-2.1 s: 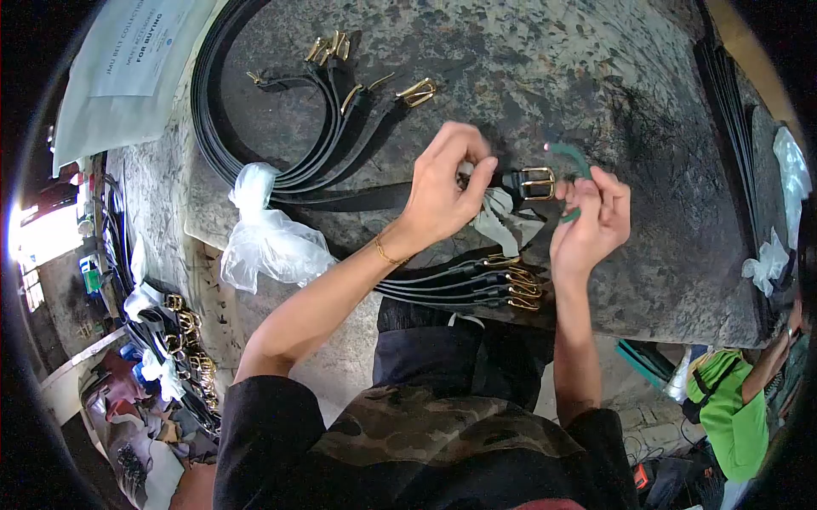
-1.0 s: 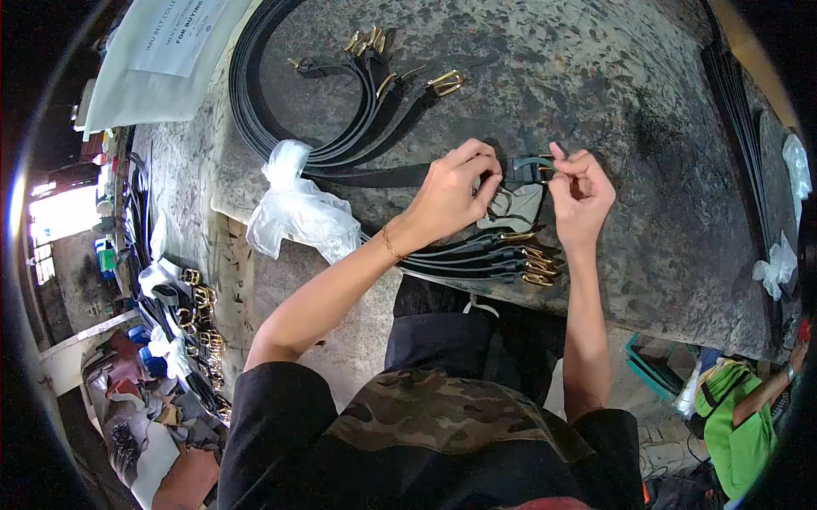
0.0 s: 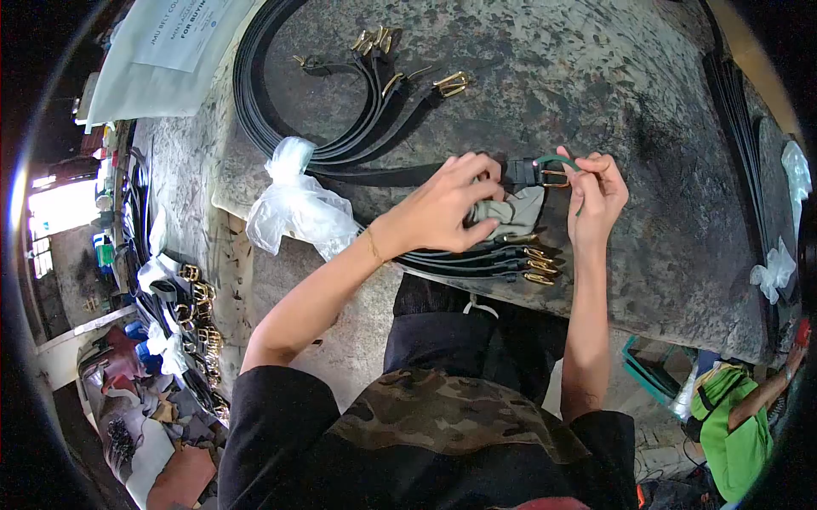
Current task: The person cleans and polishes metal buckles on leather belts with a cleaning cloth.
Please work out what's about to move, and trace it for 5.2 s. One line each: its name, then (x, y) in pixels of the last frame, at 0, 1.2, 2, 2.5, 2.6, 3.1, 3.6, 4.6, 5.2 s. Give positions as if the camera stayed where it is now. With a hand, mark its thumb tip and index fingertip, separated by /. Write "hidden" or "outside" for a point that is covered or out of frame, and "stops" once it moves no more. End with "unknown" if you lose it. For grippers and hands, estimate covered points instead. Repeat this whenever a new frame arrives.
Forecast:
grey cleaning cloth: (514, 212) (549, 169) (502, 177) (498, 183) (498, 183) (495, 183) (499, 197) (488, 203) (477, 198)
curved green incense coil piece: (559, 159) (598, 156) (598, 156) (562, 175) (561, 176) (562, 173) (579, 158) (537, 158) (550, 152)
black leather belt with gold buckle: (401, 176) (399, 177) (393, 180) (404, 173) (404, 173) (404, 172) (399, 174) (397, 174) (379, 181)
left hand: (491, 210)/(497, 199) (524, 193)/(539, 165) (509, 202)/(511, 175) (524, 190)/(525, 159) (524, 191)/(525, 160) (519, 185)/(524, 158) (503, 165)/(506, 158) (498, 169)/(501, 160) (490, 200)/(487, 180)
right hand: (577, 168)/(579, 170) (606, 167)/(606, 162) (607, 167)/(607, 167) (576, 185)/(582, 187) (573, 186)/(580, 189) (575, 185)/(578, 186) (597, 172)/(595, 170) (554, 172)/(554, 170) (569, 164)/(568, 160)

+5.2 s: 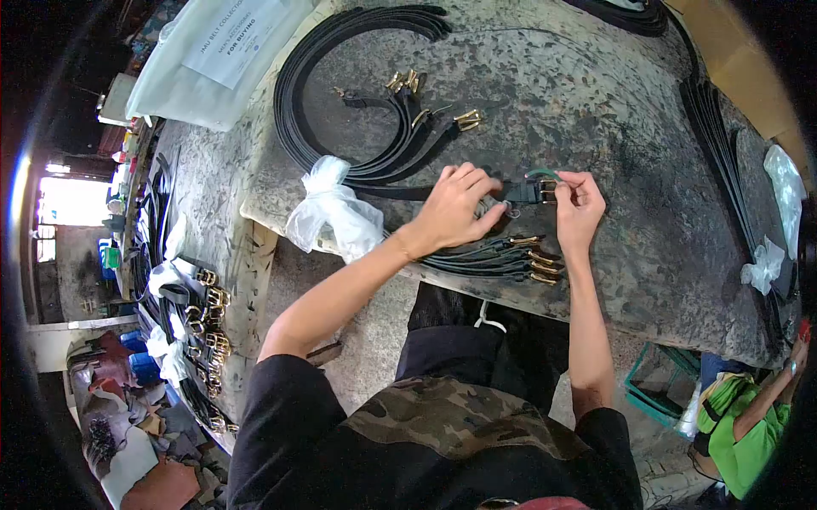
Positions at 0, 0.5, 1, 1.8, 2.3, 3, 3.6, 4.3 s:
grey cleaning cloth: (489, 208) (511, 216) (511, 209) (508, 183) (517, 179) (540, 189) (514, 182) (458, 263)
curved green incense coil piece: (546, 172) (551, 171) (535, 179) (557, 167) (564, 163) (593, 166) (630, 181) (669, 333)
black leather belt with gold buckle: (408, 194) (423, 193) (420, 191) (411, 195) (418, 193) (425, 202) (398, 204) (496, 245)
left hand: (499, 210)/(496, 194) (508, 189)/(507, 185) (506, 187)/(505, 184) (497, 208)/(502, 193) (513, 207)/(523, 182) (529, 213)/(535, 186) (503, 178)/(523, 166) (468, 266)/(473, 252)
right hand: (562, 181)/(561, 178) (565, 180)/(564, 177) (548, 187)/(551, 183) (569, 175)/(568, 172) (577, 175)/(577, 171) (599, 181)/(599, 172) (631, 208)/(633, 193) (666, 345)/(669, 343)

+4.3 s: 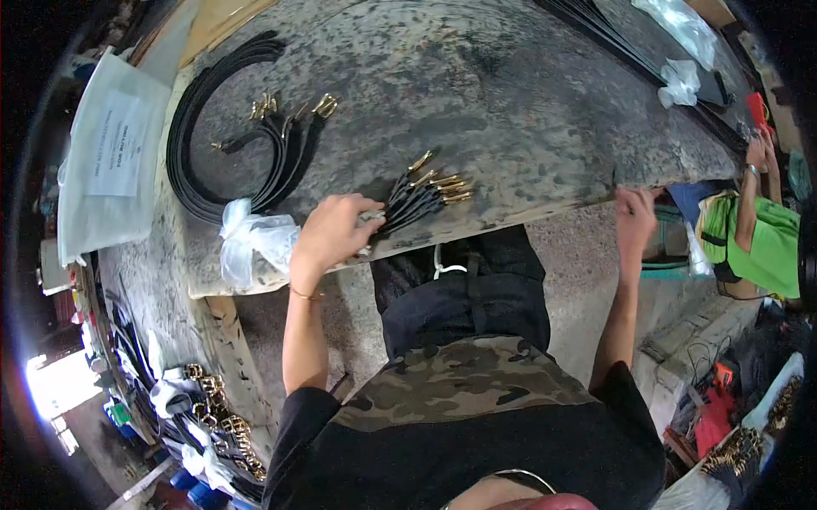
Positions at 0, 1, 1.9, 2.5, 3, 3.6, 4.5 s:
grey cleaning cloth: (370, 224) (314, 201) (337, 164) (339, 163) (337, 164) (312, 207) (318, 204)
curved green incense coil piece: (617, 182) (454, 81) (353, 120) (353, 126) (357, 115) (365, 98) (377, 88)
black leather belt with gold buckle: (397, 191) (371, 188) stops
black leather belt with gold buckle: (303, 163) (297, 189) (291, 194) (292, 193) (291, 193) (295, 190) (301, 185)
left hand: (379, 222)/(379, 209) (360, 155)/(348, 151) (339, 148)/(335, 147) (338, 148)/(336, 146) (329, 146)/(328, 152) (344, 156)/(344, 138) (358, 143)/(354, 142)
right hand: (621, 195)/(623, 190) (469, 97)/(474, 81) (363, 112)/(368, 114) (363, 120)/(366, 120) (367, 107)/(370, 111) (377, 94)/(377, 98) (391, 84)/(393, 89)

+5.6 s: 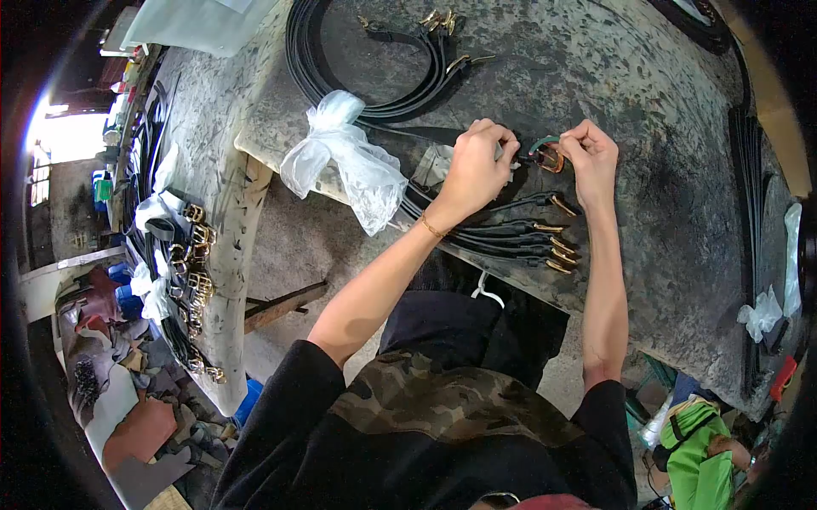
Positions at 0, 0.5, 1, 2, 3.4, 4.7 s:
curved green incense coil piece: (546, 140) (547, 139) (564, 128) (582, 123) (587, 121) (589, 121)
left hand: (515, 146)/(510, 140) (514, 144)/(509, 139) (501, 154)/(493, 134) (516, 171)/(531, 157) (512, 193)/(533, 168) (530, 151)/(527, 148)
right hand: (562, 135)/(568, 145) (563, 135)/(566, 143) (581, 126)/(588, 144) (593, 126)/(596, 136) stops

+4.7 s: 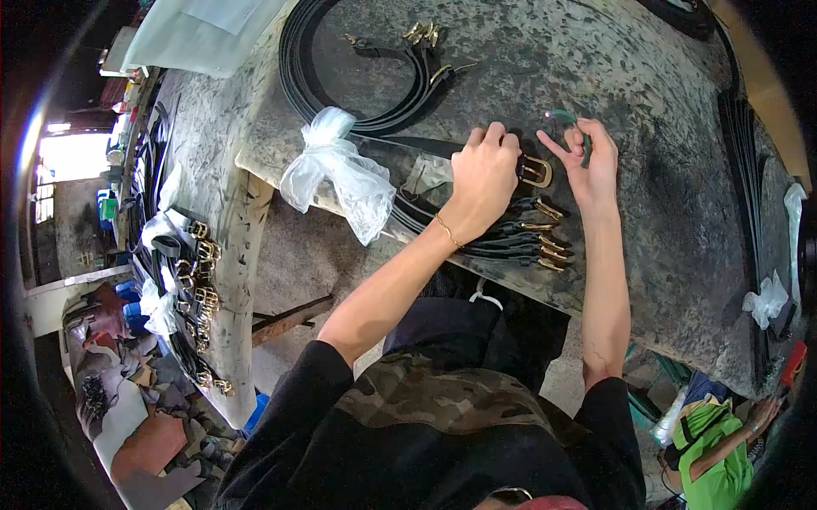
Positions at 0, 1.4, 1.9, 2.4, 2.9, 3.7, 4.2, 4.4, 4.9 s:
grey cleaning cloth: (429, 175) (492, 197) (486, 192) (486, 191) (501, 165) (488, 195) (480, 199) (480, 204) (433, 169)
curved green incense coil piece: (571, 119) (527, 133) (512, 151) (510, 150) (532, 130) (561, 118) (558, 118) (557, 117) (588, 108)
black leather belt with gold buckle: (430, 145) (415, 142) (414, 141) (413, 140) (404, 144) (410, 152) (400, 165) (400, 162) (414, 138)
left hand: (515, 154)/(512, 151) (486, 157)/(486, 159) (481, 152)/(484, 158) (480, 150)/(483, 156) (482, 178)/(483, 166) (463, 209)/(461, 205) (484, 203)/(485, 183) (476, 210)/(482, 192) (500, 158)/(504, 146)
right hand: (580, 123)/(581, 132) (548, 132)/(548, 138) (525, 148)/(534, 153) (524, 148)/(533, 153) (550, 133)/(549, 137) (570, 127)/(572, 138) (568, 125)/(570, 139) (568, 124)/(571, 140) (601, 119)/(598, 120)

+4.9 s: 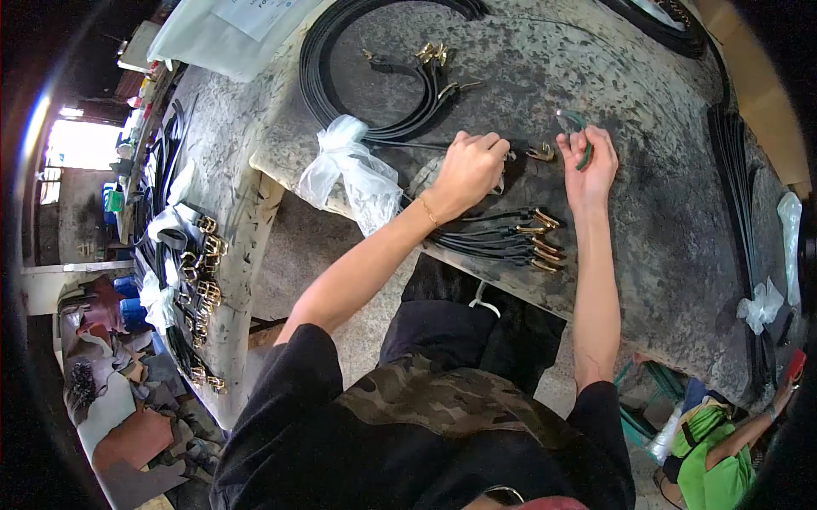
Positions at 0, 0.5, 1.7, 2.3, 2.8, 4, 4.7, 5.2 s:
grey cleaning cloth: (437, 175) (425, 171) (427, 170) (423, 173) (423, 171) (505, 161) (498, 172) (499, 174)
curved green incense coil piece: (578, 121) (548, 121) (552, 109) (517, 142) (516, 143) (555, 121) (554, 120) (545, 123)
black leather belt with gold buckle: (421, 145) (438, 147) (438, 146) (429, 148) stops
left hand: (498, 166)/(502, 155) (492, 190)/(486, 186) (496, 180)/(507, 154) (491, 168)/(491, 151) (494, 172)/(491, 150) (496, 178)/(503, 159) (495, 175)/(503, 145) (496, 177)/(503, 149)
right hand: (589, 130)/(587, 131) (557, 129)/(555, 132) (562, 119)/(559, 120) (530, 139)/(534, 144) (529, 140)/(533, 143) (566, 126)/(562, 128) (565, 125)/(563, 127) (555, 129)/(553, 129)

